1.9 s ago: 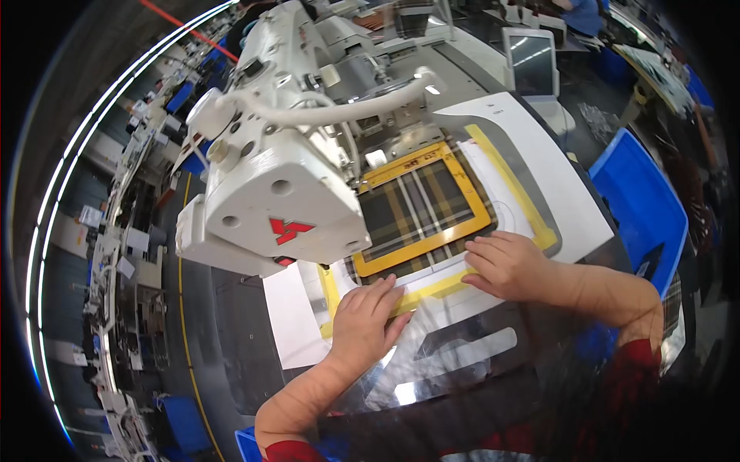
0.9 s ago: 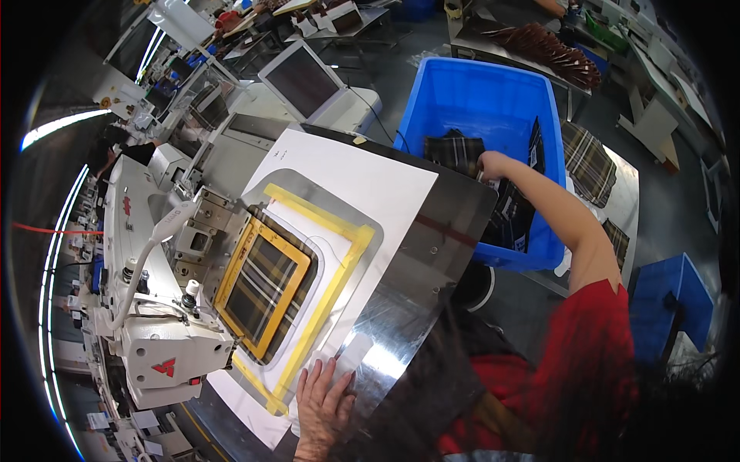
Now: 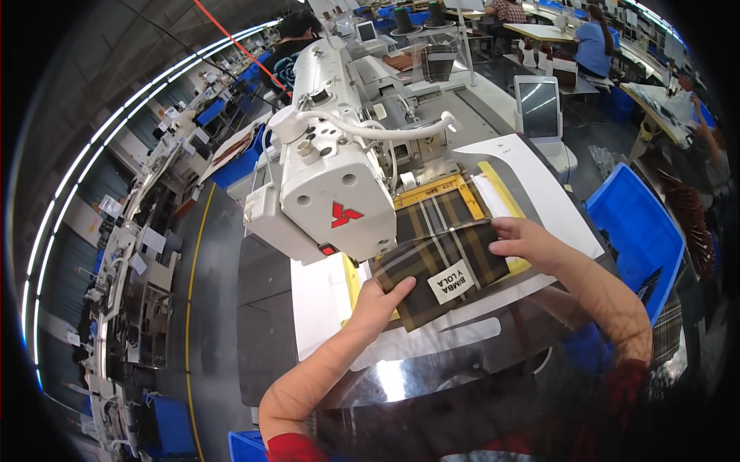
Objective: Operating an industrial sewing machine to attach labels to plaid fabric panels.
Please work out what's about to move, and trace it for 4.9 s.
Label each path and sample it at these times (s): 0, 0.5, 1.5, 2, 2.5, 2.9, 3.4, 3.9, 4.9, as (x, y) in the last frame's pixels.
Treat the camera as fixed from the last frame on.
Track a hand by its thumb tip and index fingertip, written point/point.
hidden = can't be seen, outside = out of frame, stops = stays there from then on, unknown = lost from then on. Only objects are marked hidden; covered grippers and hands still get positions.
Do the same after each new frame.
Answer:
plaid pocket piece with white brand label: (442, 270) (450, 240) (440, 230) (426, 231) (413, 236) (432, 223) (432, 221) (432, 221) (421, 239)
left hand: (410, 276)/(409, 268) (360, 277)/(372, 282) (344, 260)/(345, 252) (372, 242)/(373, 222) (375, 244)/(377, 224) (379, 251)/(383, 229) (379, 250)/(385, 234) (379, 249)/(385, 231) (372, 246)/(378, 227)
right hand: (486, 238)/(476, 230) (467, 195)/(469, 209) (459, 183)/(459, 190) (438, 187)/(436, 184) (421, 229)/(419, 223) (407, 281)/(396, 270) (412, 276)/(401, 267) (413, 273)/(404, 265) (407, 234)/(400, 226)

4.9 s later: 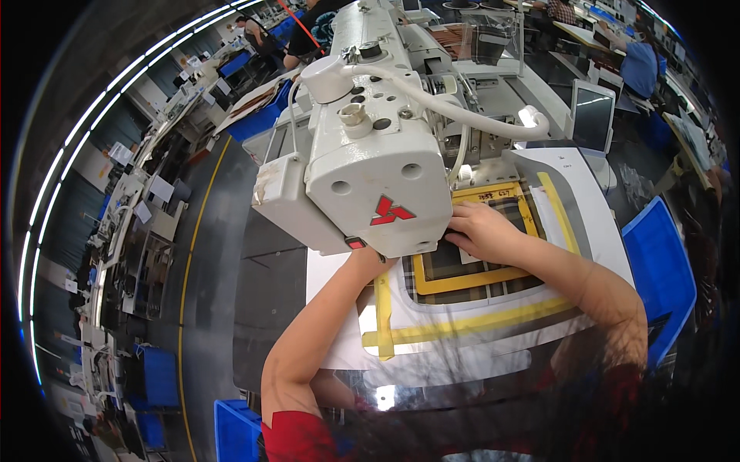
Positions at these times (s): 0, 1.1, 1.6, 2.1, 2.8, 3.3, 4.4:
plaid pocket piece with white brand label: (462, 248) (475, 243) (498, 242) (501, 246) (476, 240) stops
left hand: (403, 242)/(413, 222) (405, 256)/(405, 249) (497, 245)/(500, 215) (495, 245)/(501, 215) (456, 271)/(459, 236) (450, 270)/(453, 237) (474, 262)/(469, 229)
right hand: (448, 239)/(441, 227) (505, 210)/(508, 201) (507, 205)/(517, 200) (518, 222)/(514, 213) (522, 223)/(517, 214) (520, 226)/(516, 215) (508, 228)/(508, 219)

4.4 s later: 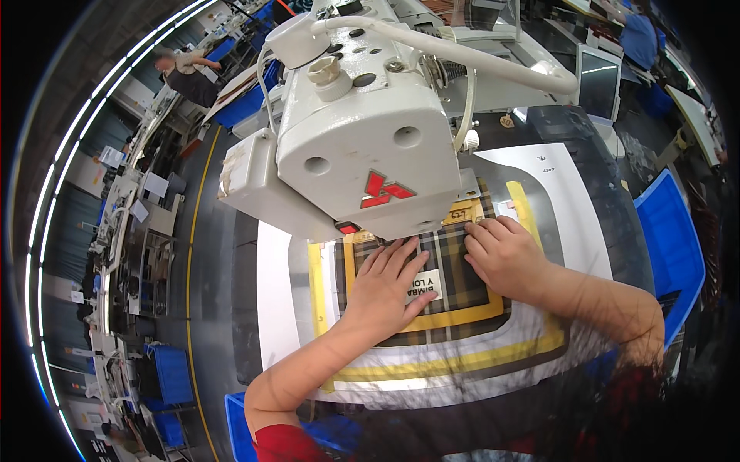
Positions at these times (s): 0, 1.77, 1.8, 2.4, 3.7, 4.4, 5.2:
plaid pocket piece with white brand label: (434, 268) (403, 261) (402, 260) (393, 268) (408, 286) stops
large plaid fabric panel: (437, 295) (437, 295) (437, 295) (437, 295) (437, 295) (437, 295) (435, 316)
left hand: (430, 294)/(424, 255) (447, 318)/(451, 292) (448, 320)/(452, 292) (454, 321)/(448, 289) (466, 419)/(487, 378) (447, 385)/(459, 372) (441, 394)/(463, 372)
right hand: (473, 255)/(474, 243) (480, 305)/(469, 292) (479, 306)/(469, 292) (477, 297)/(466, 288) (480, 275)/(487, 271) (497, 287)/(495, 280) (515, 341)/(519, 336)

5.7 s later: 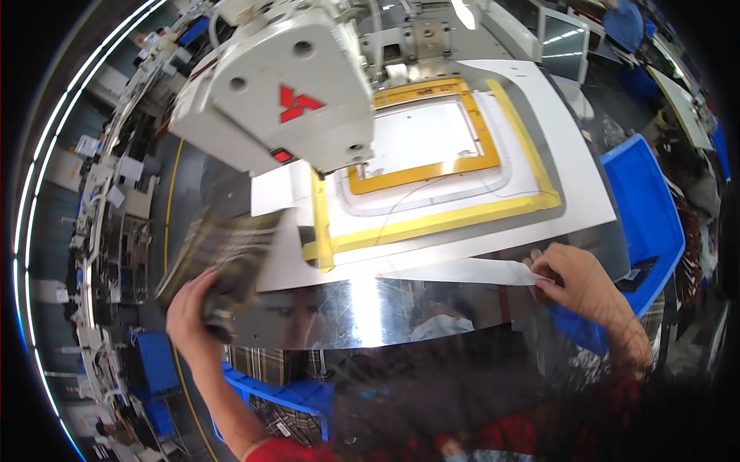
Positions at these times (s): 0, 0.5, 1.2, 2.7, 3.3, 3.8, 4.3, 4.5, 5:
plaid pocket piece with white brand label: (220, 268) (247, 426) stops
large plaid fabric panel: (224, 266) (246, 426) stops
translucent white strip: (457, 270) (458, 234) (432, 224) (429, 173) (425, 167) (407, 164) hidden hidden hidden
left hand: (207, 304)/(208, 278) (245, 382)/(231, 367) (412, 221)/(410, 228) (403, 229)/(393, 186) (401, 229)/(394, 185) (426, 252)/(426, 224) (428, 242)/(426, 228) (403, 239)/(397, 225) (263, 348)/(257, 347)
right hand: (541, 288)/(539, 268) (519, 192)/(517, 185) (442, 214)/(433, 189) (466, 157)/(475, 154) (465, 165)/(483, 151) (444, 154)/(450, 154) (391, 162)/(388, 168) (391, 165)/(382, 147) (426, 209)/(429, 206)

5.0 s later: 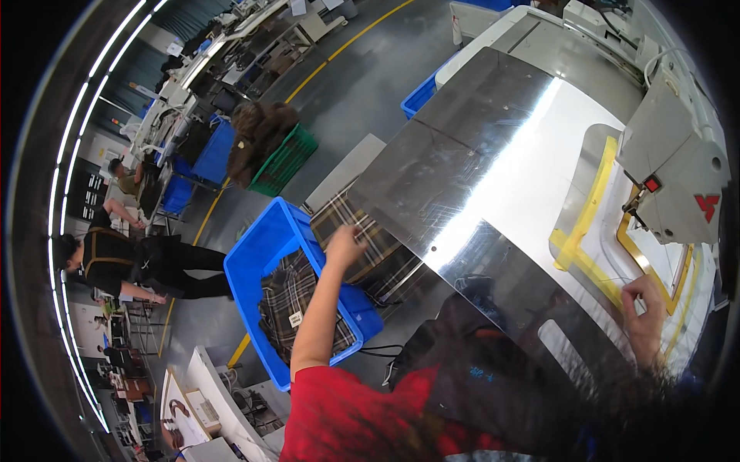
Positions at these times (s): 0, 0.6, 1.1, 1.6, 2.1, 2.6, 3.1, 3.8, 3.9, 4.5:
large plaid fabric panel: (356, 237) (329, 215) (405, 197) (489, 223) (561, 220) (633, 279) (638, 259) (661, 252) stops
left hand: (363, 239)/(358, 232) (315, 220)/(325, 222) (418, 193)/(414, 182) (529, 184)/(531, 168) (600, 172)/(600, 154) (586, 178)/(600, 165) (601, 162)/(613, 150) (574, 251)/(586, 233) (576, 289)/(600, 262) (576, 293)/(601, 263)
right hand: (627, 294)/(630, 294) (599, 311)/(602, 308) (588, 320)/(592, 316) (587, 289)/(585, 270) (595, 269)/(595, 249) (653, 341)/(656, 323) (682, 247)/(685, 246) (663, 316)/(665, 311) (638, 331)/(645, 326) (633, 326)/(643, 323)

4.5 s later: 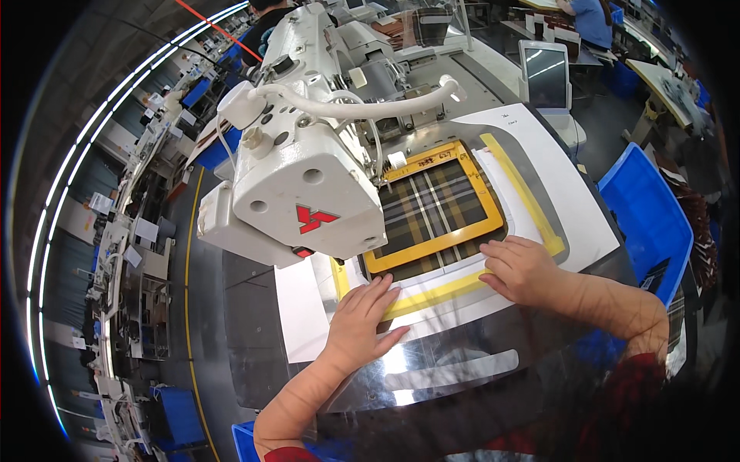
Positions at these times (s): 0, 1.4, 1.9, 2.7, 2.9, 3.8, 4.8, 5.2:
plaid pocket piece with white brand label: hidden (677, 213) (496, 266) (467, 268) (467, 266) (422, 211) (431, 204) (430, 203)
left hand: (404, 327)/(396, 290) (461, 370)/(487, 339) (460, 274)/(470, 262) (408, 269)/(402, 261) (402, 270)/(398, 270) (364, 231)/(363, 204) (368, 235)/(371, 218) (370, 237)/(374, 218)
right hand: (485, 275)/(490, 262) (696, 217)/(698, 201) (554, 295)/(564, 267) (492, 222)/(484, 226) (492, 220)/(488, 226) (431, 179)/(428, 173) (404, 269)/(392, 259) (404, 268)/(390, 257)

